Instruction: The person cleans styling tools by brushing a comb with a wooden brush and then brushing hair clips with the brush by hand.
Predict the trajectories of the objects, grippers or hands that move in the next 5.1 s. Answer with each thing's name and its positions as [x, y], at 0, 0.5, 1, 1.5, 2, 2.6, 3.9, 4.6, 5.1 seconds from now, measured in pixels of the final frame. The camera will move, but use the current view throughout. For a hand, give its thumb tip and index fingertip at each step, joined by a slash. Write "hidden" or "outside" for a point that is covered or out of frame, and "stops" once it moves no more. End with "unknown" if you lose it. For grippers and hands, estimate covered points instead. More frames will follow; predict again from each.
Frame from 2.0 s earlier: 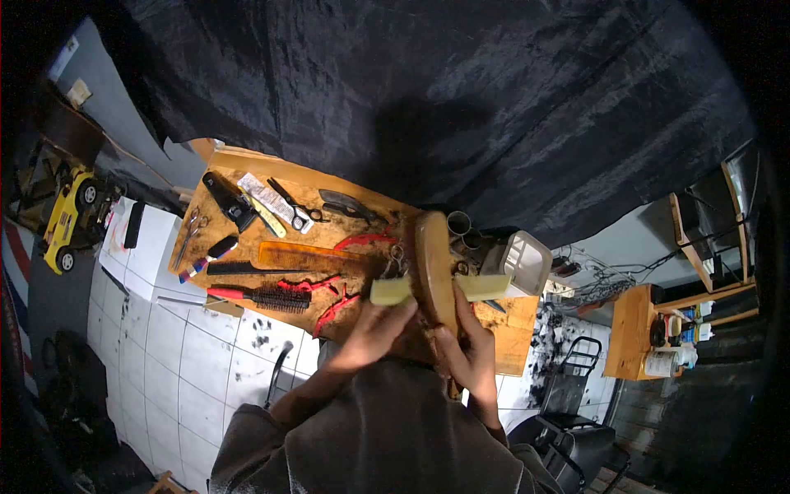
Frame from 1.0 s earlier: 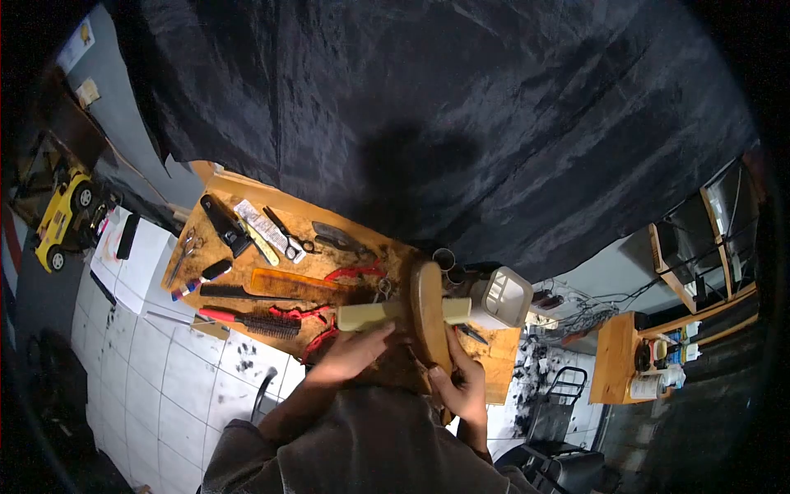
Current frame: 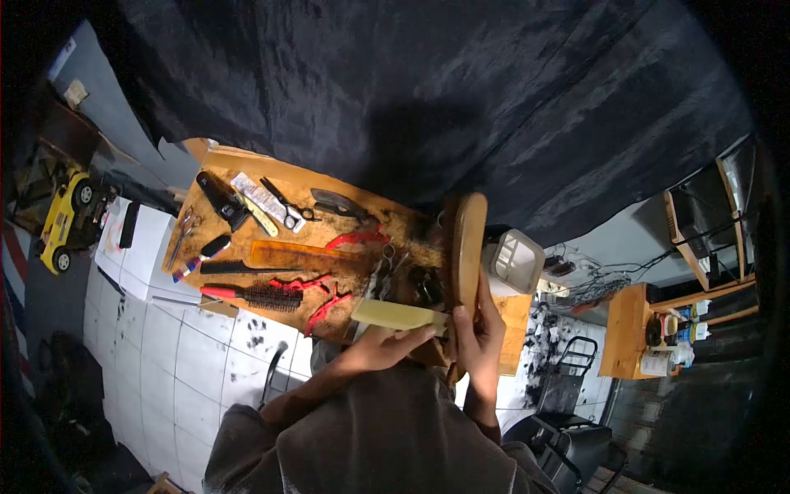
pale yellow comb: [415, 319] [375, 304] [366, 294] [343, 284] [350, 283] [356, 288] [394, 276] [377, 279] [385, 296]
wooden bristle brush: [465, 274] [443, 286] [436, 291] [427, 296] [449, 296] [454, 294] [400, 293] [477, 280] [441, 292]
left hand: [431, 333]/[433, 318] [414, 318]/[416, 304] [411, 301]/[409, 288] [383, 286]/[392, 273] [386, 281]/[397, 265] [390, 294]/[399, 267] [302, 266]/[374, 247] [315, 266]/[364, 251] [371, 282]/[381, 266]
right hand: [458, 310]/[471, 274] [438, 323]/[451, 285] [437, 327]/[449, 291] [435, 328]/[446, 289] [453, 331]/[463, 293] [455, 329]/[464, 292] [418, 339]/[420, 301] [471, 310]/[487, 280] [413, 338]/[453, 296]

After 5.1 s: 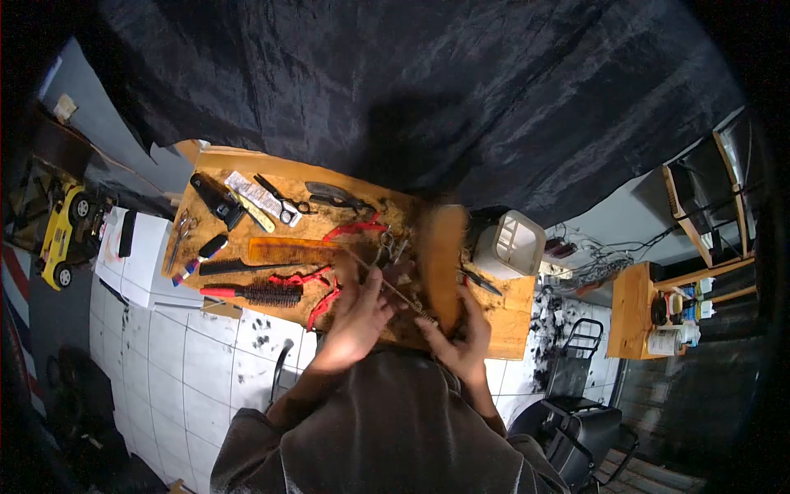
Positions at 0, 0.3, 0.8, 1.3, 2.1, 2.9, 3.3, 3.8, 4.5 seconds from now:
pale yellow comb: [385, 284] [372, 265] [395, 269] [398, 276] [391, 306] [377, 315] [383, 248] [405, 295] [394, 299]
wooden bristle brush: [442, 277] [430, 300] [409, 310] [405, 350] [423, 296] [466, 263] [442, 267] [472, 248] [445, 287]
left hand: [369, 271]/[380, 254] [364, 277]/[372, 261] [382, 272]/[401, 275] [378, 264]/[413, 274] [383, 286]/[408, 291] [372, 294]/[408, 309] [380, 268]/[389, 248] [390, 309]/[398, 294] [382, 309]/[389, 288]
right hand: [416, 326]/[454, 281] [419, 350]/[432, 305] [421, 342]/[435, 310] [423, 370]/[430, 329] [436, 328]/[448, 297] [450, 298]/[465, 271] [442, 310]/[452, 283] [467, 285]/[482, 267] [456, 325]/[464, 294]

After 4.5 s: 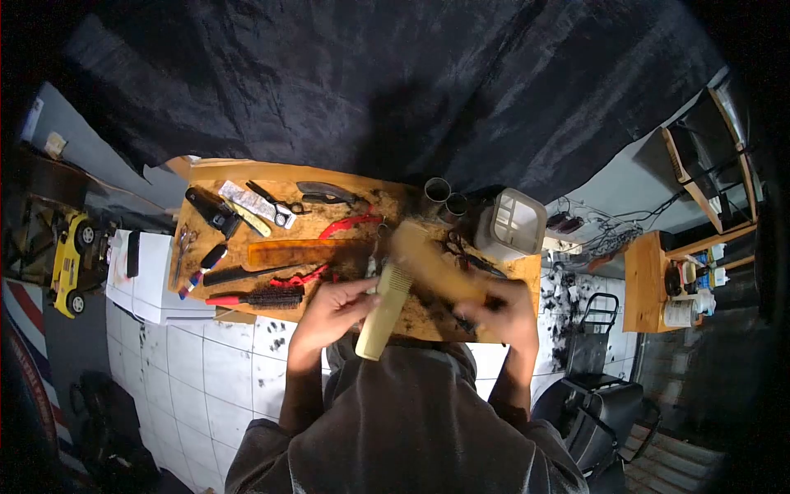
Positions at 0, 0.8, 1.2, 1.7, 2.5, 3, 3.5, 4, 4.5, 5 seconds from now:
pale yellow comb: [391, 291] [354, 258] [334, 244] [351, 253] [347, 262] [347, 254] [373, 271] [388, 298] [376, 279] [348, 258]
wooden bristle brush: [442, 274] [461, 245] [428, 277] [446, 256] [440, 266] [449, 263] [469, 250] [473, 250] [467, 260] [428, 266]
left hand: [379, 303]/[386, 281] [357, 269]/[360, 254] [339, 244]/[356, 230] [359, 257]/[374, 244] [357, 263]/[372, 251] [352, 256]/[370, 247] [382, 274]/[397, 269] [400, 303]/[415, 289] [393, 284]/[405, 266] [362, 256]/[379, 250]
right hand: [457, 313]/[463, 280] [460, 288]/[472, 257] [436, 318]/[449, 273] [448, 298]/[467, 254] [451, 304]/[463, 263] [457, 304]/[467, 267] [467, 290]/[482, 250] [475, 286]/[488, 247] [479, 297]/[481, 257] [440, 305]/[447, 268]

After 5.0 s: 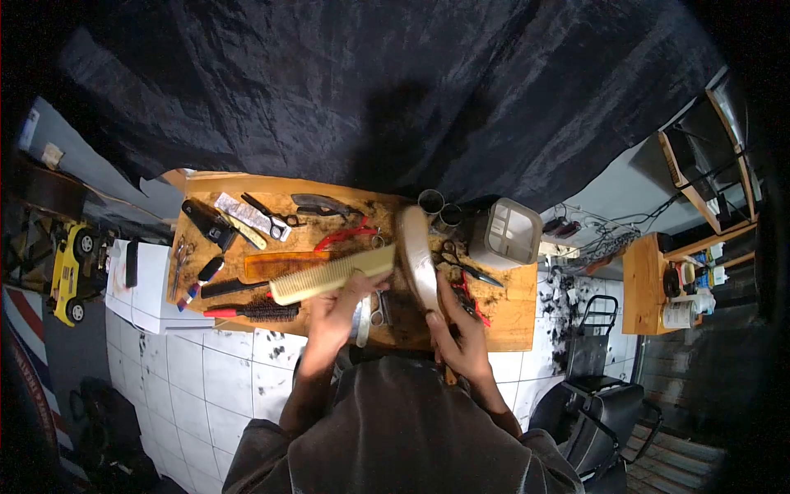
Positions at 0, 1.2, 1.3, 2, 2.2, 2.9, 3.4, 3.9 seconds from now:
pale yellow comb: [342, 273] [363, 282] [374, 296] [393, 305] [358, 275] [366, 278] [367, 273] [403, 294]
wooden bristle brush: [422, 279] [420, 284] [429, 278] [445, 265] [418, 288] [407, 294] [427, 288] [443, 275]
left hand: [356, 271]/[372, 264] [375, 290]/[385, 278] [390, 305]/[397, 292] [397, 313]/[405, 297] [356, 284]/[364, 266] [371, 295]/[377, 284] [358, 280]/[374, 273] [397, 308]/[403, 293]
right hand: [434, 318]/[441, 280] [430, 316]/[433, 281] [437, 309]/[445, 273] [451, 297]/[460, 258] [433, 322]/[437, 282] [423, 329]/[428, 287] [435, 325]/[443, 283] [449, 308]/[458, 268]

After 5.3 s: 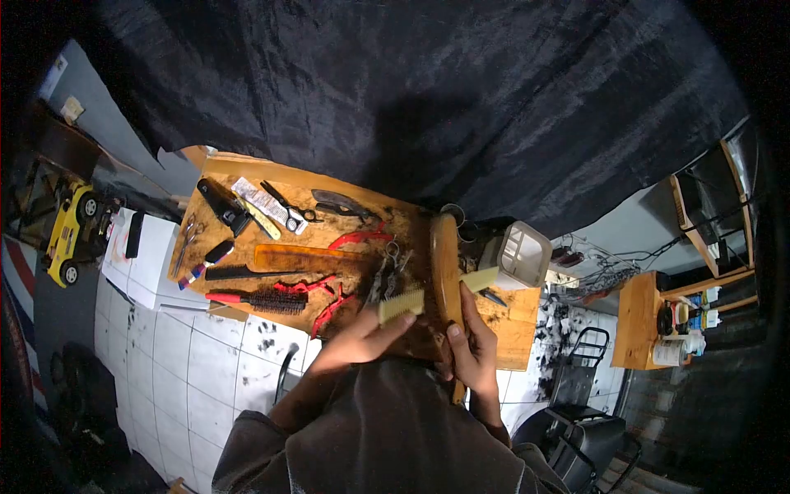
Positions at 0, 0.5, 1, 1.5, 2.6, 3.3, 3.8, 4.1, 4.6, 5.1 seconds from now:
pale yellow comb: [439, 294] [434, 275] [429, 266] [425, 263] [395, 245] [418, 272] [400, 253] [437, 293] [437, 304] [435, 301]
wooden bristle brush: [446, 293] [435, 294] [426, 297] [411, 296] [379, 309] [395, 295] [396, 300] [423, 283] stops
left hand: [411, 320]/[419, 304] [393, 297]/[399, 293] [395, 294]/[400, 289] [378, 294]/[389, 293] [327, 284]/[370, 256] [369, 302]/[384, 295] [360, 287]/[376, 274] [395, 313]/[403, 304] [402, 323]/[408, 316] [403, 321]/[411, 309]
right hand: [452, 327]/[461, 288] [441, 329]/[449, 290] [435, 335]/[444, 295] [428, 340]/[432, 299] [411, 347]/[406, 307] [411, 339]/[414, 298] [414, 343]/[420, 303] [429, 329]/[438, 287] stops

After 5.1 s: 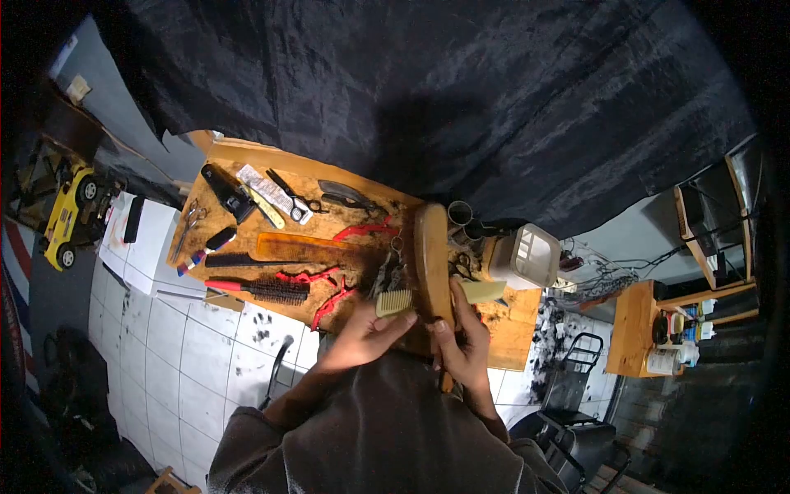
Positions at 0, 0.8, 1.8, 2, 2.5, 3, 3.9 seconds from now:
pale yellow comb: [441, 296] [412, 268] [427, 299] [399, 270] [406, 278] [398, 290] [382, 276]
wooden bristle brush: [433, 282] [413, 290] [429, 279] [417, 289] [428, 285] [421, 281] [418, 289]
left hand: [408, 315]/[417, 304] [381, 287]/[386, 277] [405, 316]/[401, 311] [381, 288]/[382, 271] [381, 294]/[383, 278] [395, 300]/[397, 288] [395, 289]/[401, 280]
right hand: [435, 326]/[446, 285] [426, 339]/[432, 297] [433, 326]/[444, 285] [429, 334]/[436, 297] [437, 331]/[445, 288] [428, 325]/[439, 285] [431, 328]/[439, 291]

